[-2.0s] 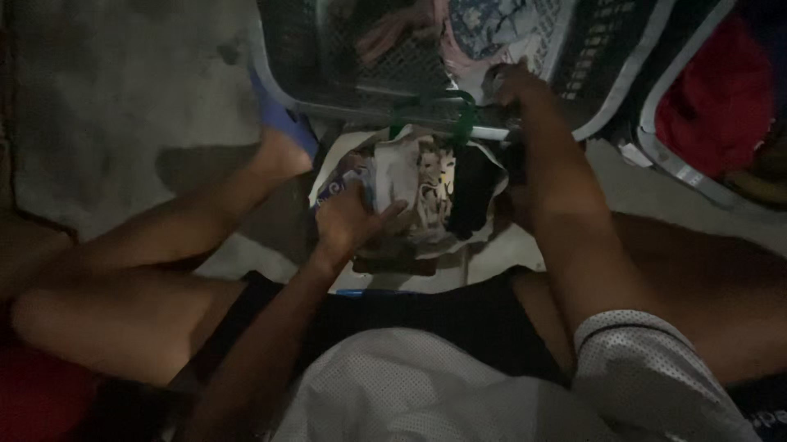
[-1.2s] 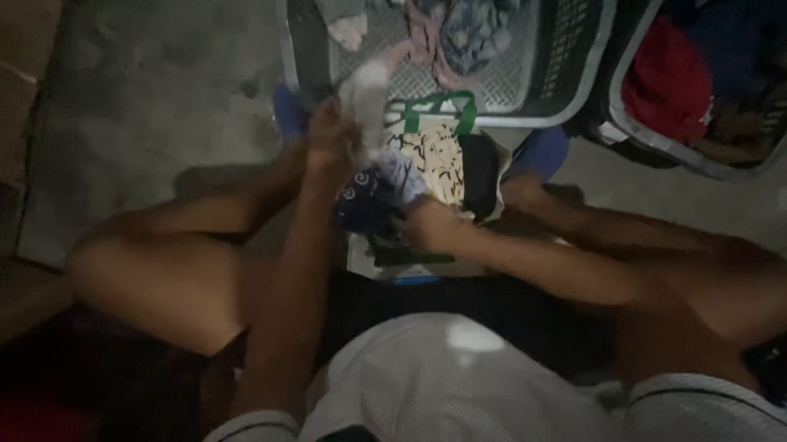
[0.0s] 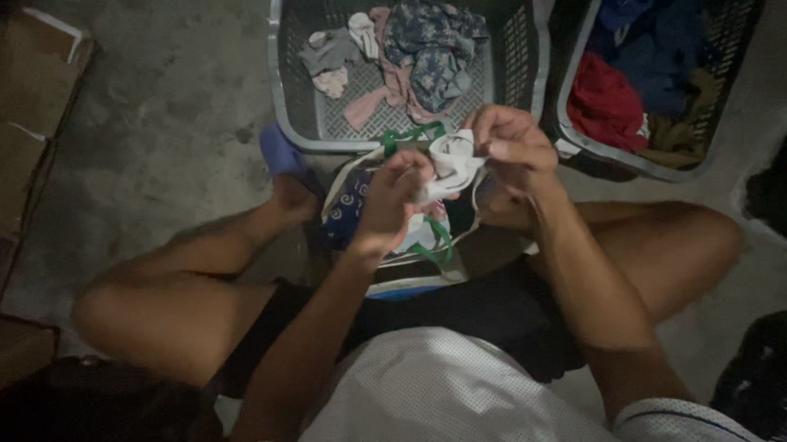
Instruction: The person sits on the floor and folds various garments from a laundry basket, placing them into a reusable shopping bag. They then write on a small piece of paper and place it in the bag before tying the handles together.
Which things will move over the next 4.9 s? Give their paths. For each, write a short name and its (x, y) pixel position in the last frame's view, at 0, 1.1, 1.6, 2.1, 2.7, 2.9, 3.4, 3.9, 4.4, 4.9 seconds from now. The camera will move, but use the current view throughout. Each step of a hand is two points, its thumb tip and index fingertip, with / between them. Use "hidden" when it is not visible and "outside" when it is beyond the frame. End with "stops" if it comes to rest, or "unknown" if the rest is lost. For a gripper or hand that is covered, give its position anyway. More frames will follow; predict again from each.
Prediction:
white ankle sock: (450, 165) (419, 181) (414, 189) (413, 192) (407, 200) (404, 225) (402, 188) (405, 174) (410, 167) (397, 165)
left hand: (425, 175)/(433, 164) (391, 184)/(403, 191) (408, 211)/(406, 198) (399, 208)/(404, 197) (393, 196)/(402, 193) (391, 203)/(409, 201) (366, 184)/(381, 183) (355, 178)/(352, 185) (354, 177)/(350, 193) (341, 166)/(356, 185)
right hand: (489, 152)/(486, 146) (438, 168)/(432, 161) (409, 202)/(404, 176) (425, 182)/(417, 167) (417, 191)/(413, 185) (424, 225)/(394, 217) (430, 191)/(424, 192) (457, 150)/(447, 152) (443, 157)/(449, 146) (440, 145)/(434, 137)

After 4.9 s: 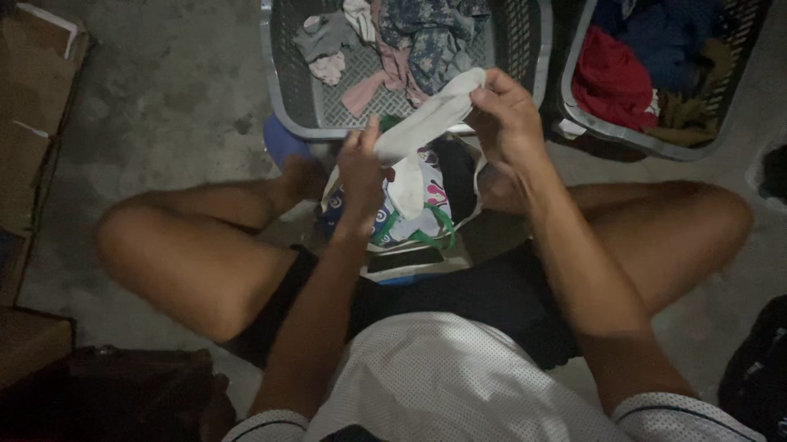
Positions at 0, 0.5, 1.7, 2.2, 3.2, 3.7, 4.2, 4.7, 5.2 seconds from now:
white ankle sock: (430, 118) (442, 120) (407, 148) (397, 140) (421, 169) (432, 169) (447, 189) (420, 178) (421, 181)
left hand: (371, 122)/(386, 143) (397, 124)/(387, 149) (378, 100)/(392, 105) (361, 98)/(395, 92) (437, 175)/(441, 136) (409, 144)/(420, 140) (447, 215)/(444, 215) (422, 199)/(401, 201) (411, 156)/(402, 158)
right hand: (478, 91)/(472, 83) (486, 72)/(472, 89) (431, 133)/(422, 113) (414, 140)/(425, 119) (436, 131)/(444, 114) (411, 134)/(419, 143) (453, 163)/(444, 148) (408, 125)/(405, 123) (412, 141)/(407, 134)

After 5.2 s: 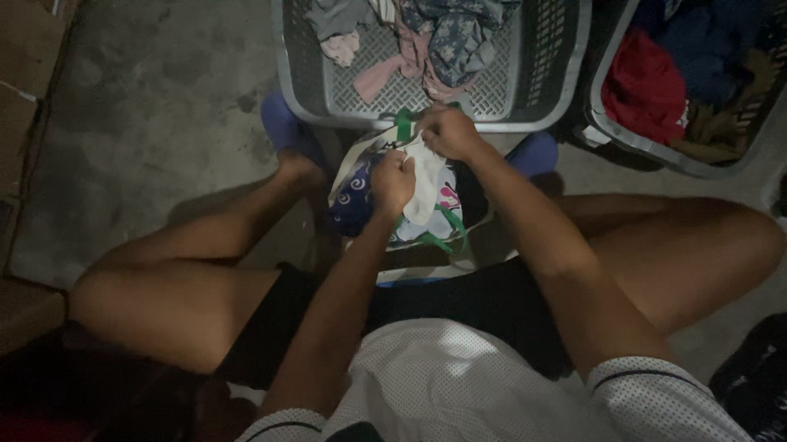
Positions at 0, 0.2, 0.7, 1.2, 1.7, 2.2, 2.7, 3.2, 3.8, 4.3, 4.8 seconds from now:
dark blue floral garment: (459, 34) (459, 34) outside (396, 9) (374, 64) (405, 83) stops
pink garment: (403, 64) (403, 64) (403, 64) (403, 64) outside (345, 70) (365, 71) (353, 62) stops
light gray sock: hidden hidden hidden (460, 57) (459, 65) (459, 71) outside (451, 2) (541, 67) (490, 110) (500, 118)
light gray sock: hidden hidden hidden outside outside outside outside outside (438, 28) (409, 93) (438, 70)
left hand: (416, 151)/(406, 151) (406, 148)/(400, 145) (395, 142)/(373, 142) (360, 46)/(368, 58) (369, 49)/(352, 49) (336, 62)/(336, 73) (402, 118)/(390, 117) (411, 14)/outside (397, 29)/(415, 4) (359, 52)/(434, 77) (414, 65)/(434, 75)
right hand: (418, 135)/(413, 127) (414, 135)/(406, 135) (468, 38)/(499, 21) (375, 64)/(377, 77) (436, 1)/outside (441, 83)/(440, 75) outside (462, 7)/outside (597, 35)/(595, 7) (510, 70)/(488, 55) (521, 75)/(505, 65)

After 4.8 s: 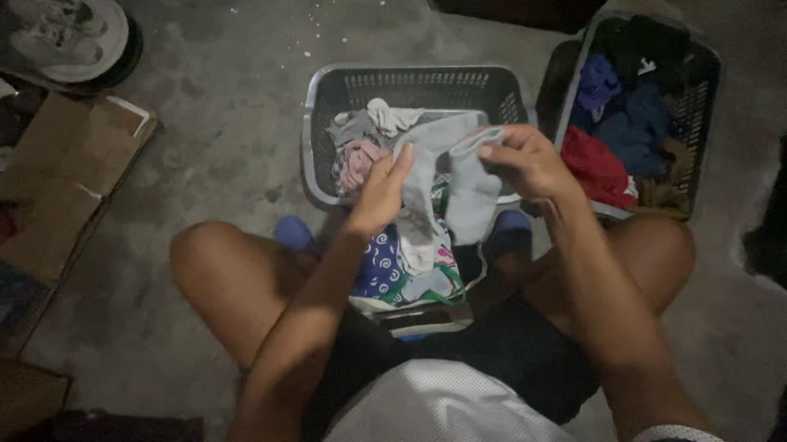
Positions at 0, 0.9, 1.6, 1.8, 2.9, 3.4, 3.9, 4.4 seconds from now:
light gray sock: (473, 184) (479, 116) (403, 157) (408, 170) (419, 245) (424, 241) (423, 236) (419, 250)
light gray sock: (427, 160) (413, 147) (390, 156) (401, 167) (414, 247) (422, 247) hidden hidden
white sock with red logo: (401, 118) (401, 118) (401, 118) (401, 118) (401, 118) (401, 118) (401, 116) (408, 133)
white sock with thick cuff: (380, 114) (380, 114) (380, 114) (380, 114) (380, 114) (380, 114) (380, 117) (390, 129)
left hand: (408, 150)/(423, 158) (411, 153)/(406, 143) (393, 159)/(384, 139) (380, 157)/(373, 151) (418, 241)/(407, 223) (422, 256)/(422, 244) (430, 250)/(427, 245) (395, 157)/(389, 158)
right hand: (482, 153)/(471, 148) (480, 120)/(478, 103) (424, 170)/(436, 155) (425, 174)/(439, 172) (420, 241)/(434, 243) (427, 174)/(437, 160) (373, 127)/(381, 113) (417, 133)/(411, 129)

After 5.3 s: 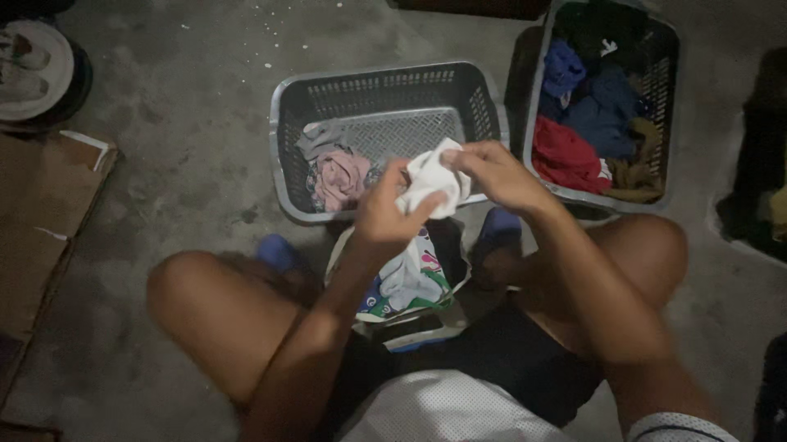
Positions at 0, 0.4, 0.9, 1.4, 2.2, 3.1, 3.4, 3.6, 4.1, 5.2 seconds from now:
white sock with red logo: (435, 179) (423, 182) (420, 147) (407, 123) (448, 149) (394, 148) (382, 161) (402, 197) (404, 219) (387, 257)
white sock with thick cuff: (422, 187) (416, 199) (381, 167) (378, 187) (373, 150) (379, 145) (373, 160) (395, 197) (399, 222) (381, 259)
left hand: (437, 200)/(418, 172) (420, 183)/(432, 193) (378, 160)/(388, 151) (335, 140)/(355, 133) (372, 144)/(368, 132) (355, 118)/(377, 117) (337, 118)/(359, 127) (373, 160)/(380, 167) (387, 223)/(398, 240) (381, 244)/(391, 240)
right hand: (448, 162)/(439, 171) (438, 161)/(431, 146) (435, 142)/(438, 115) (471, 110)/(471, 87) (430, 122)/(439, 108) (393, 122)/(402, 115) (386, 173)/(389, 170) (402, 195)/(403, 189) (399, 258)/(407, 225) (386, 252)/(389, 225)

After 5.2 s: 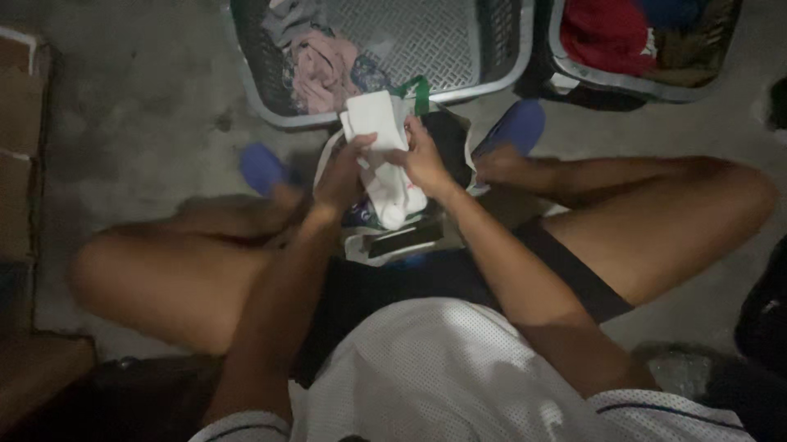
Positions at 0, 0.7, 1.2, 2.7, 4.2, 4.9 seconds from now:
pink garment: (322, 71) (322, 71) (322, 71) (322, 71) (322, 71) outside
white sock with red logo: (382, 157) (437, 142) (448, 165) hidden hidden hidden
white sock with thick cuff: (375, 160) (431, 144) (443, 167) hidden hidden hidden
shopping bag with green handles: (396, 172) (398, 166) (392, 168) (406, 162) (380, 155) (384, 150)
left hand: (376, 143)/(387, 137) (433, 156)/(436, 144) (447, 161)/(452, 128) (370, 141)/(369, 132) (352, 194)/(345, 201) outside
right hand: (381, 151)/(383, 118) (447, 131)/(446, 124) (451, 186)/(462, 185) (402, 153)/(409, 136) (336, 143)/(325, 148) outside

